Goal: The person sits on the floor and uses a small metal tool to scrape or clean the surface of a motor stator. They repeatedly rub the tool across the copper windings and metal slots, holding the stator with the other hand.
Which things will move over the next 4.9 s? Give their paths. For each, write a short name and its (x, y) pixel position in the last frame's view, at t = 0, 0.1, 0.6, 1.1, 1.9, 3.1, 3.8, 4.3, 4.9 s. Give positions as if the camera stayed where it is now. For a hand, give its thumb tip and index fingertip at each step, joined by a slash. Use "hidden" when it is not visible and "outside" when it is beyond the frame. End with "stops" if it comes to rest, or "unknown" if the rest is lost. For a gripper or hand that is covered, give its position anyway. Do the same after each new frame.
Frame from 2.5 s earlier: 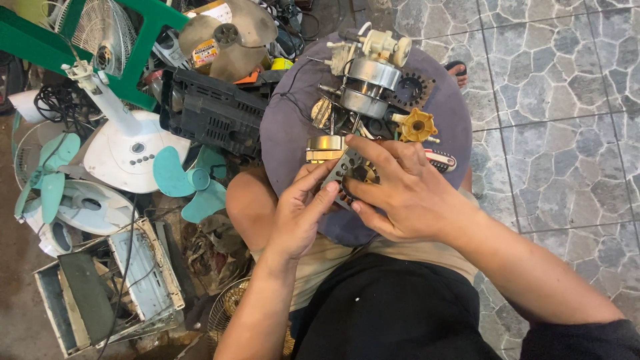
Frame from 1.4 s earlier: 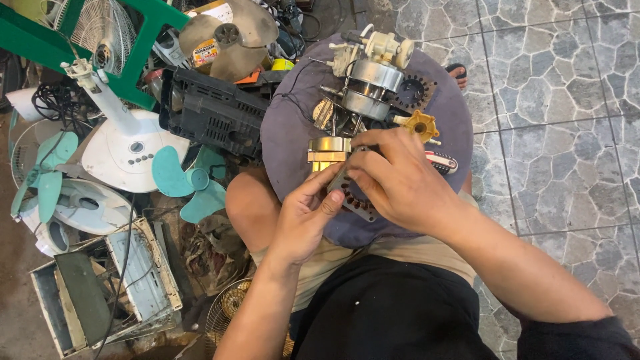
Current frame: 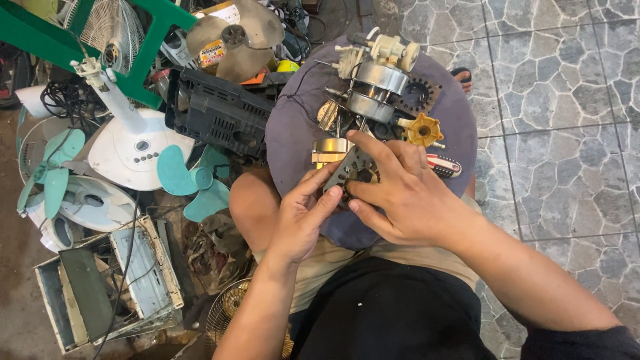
gray laminated metal stator core: (355, 177) (356, 174) (354, 178) (358, 190) (349, 182) (350, 179) (358, 191) (350, 180) (355, 177)
right hand: (352, 202)/(345, 190) (354, 199)/(348, 191) (357, 196)/(357, 191) (354, 173)/(351, 165) (357, 199)/(349, 188) (353, 189)/(354, 183) (353, 172)/(355, 165) (360, 183)/(356, 180) (363, 195)/(355, 191)

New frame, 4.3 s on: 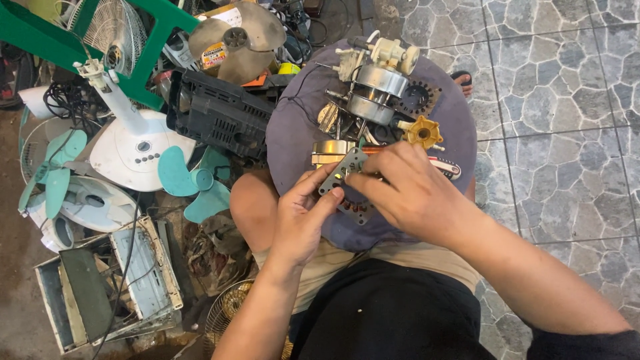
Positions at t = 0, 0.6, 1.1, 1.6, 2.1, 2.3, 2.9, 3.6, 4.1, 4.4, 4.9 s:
right hand: (358, 185)/(355, 183) (362, 197)/(354, 194) (356, 190)/(358, 185) (351, 175)/(350, 168) (356, 188)/(352, 187) (360, 192)/(355, 188) (357, 196)/(360, 200) (350, 187)/(358, 183) (351, 172)/(357, 167) (356, 172)/(351, 175) (365, 198)/(346, 185)

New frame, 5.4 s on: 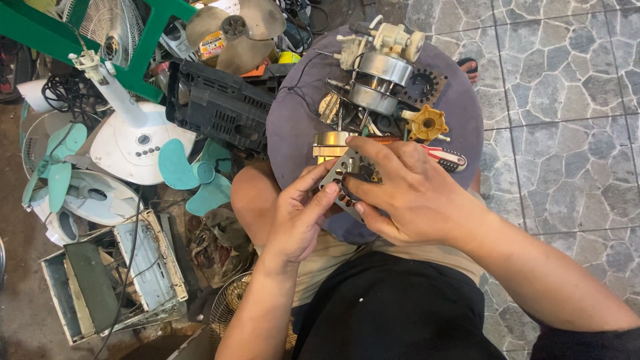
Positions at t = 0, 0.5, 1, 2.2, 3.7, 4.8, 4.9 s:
right hand: (360, 203)/(352, 184) (360, 183)/(361, 174) (354, 171)/(351, 169) (363, 183)/(373, 174) (362, 170)/(354, 168) (360, 192)/(364, 176) (363, 190)/(365, 173)

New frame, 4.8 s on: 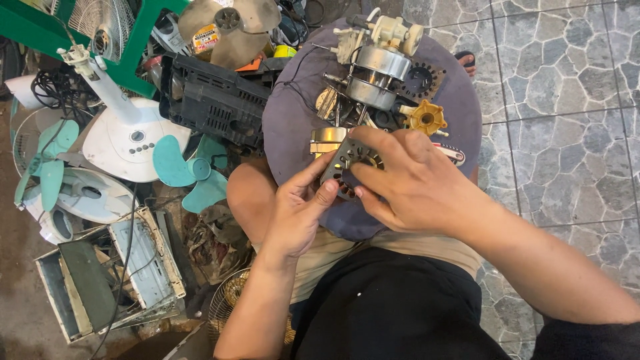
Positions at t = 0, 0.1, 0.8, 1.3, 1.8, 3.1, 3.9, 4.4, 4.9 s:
left hand: (334, 184)/(336, 151) (335, 184)/(334, 151) (339, 181)/(335, 151) (345, 184)/(342, 153) (342, 182)/(338, 152) (346, 189)/(342, 154) (333, 180)/(330, 148) (337, 183)/(331, 149) (343, 187)/(338, 152)
right hand: (359, 187)/(363, 171) (363, 186)/(364, 169) (358, 190)/(362, 188) (355, 169)/(357, 162) (354, 172)/(357, 167) (354, 163)/(348, 159) (367, 176)/(354, 169) (365, 189)/(349, 183) (358, 173)/(353, 169)

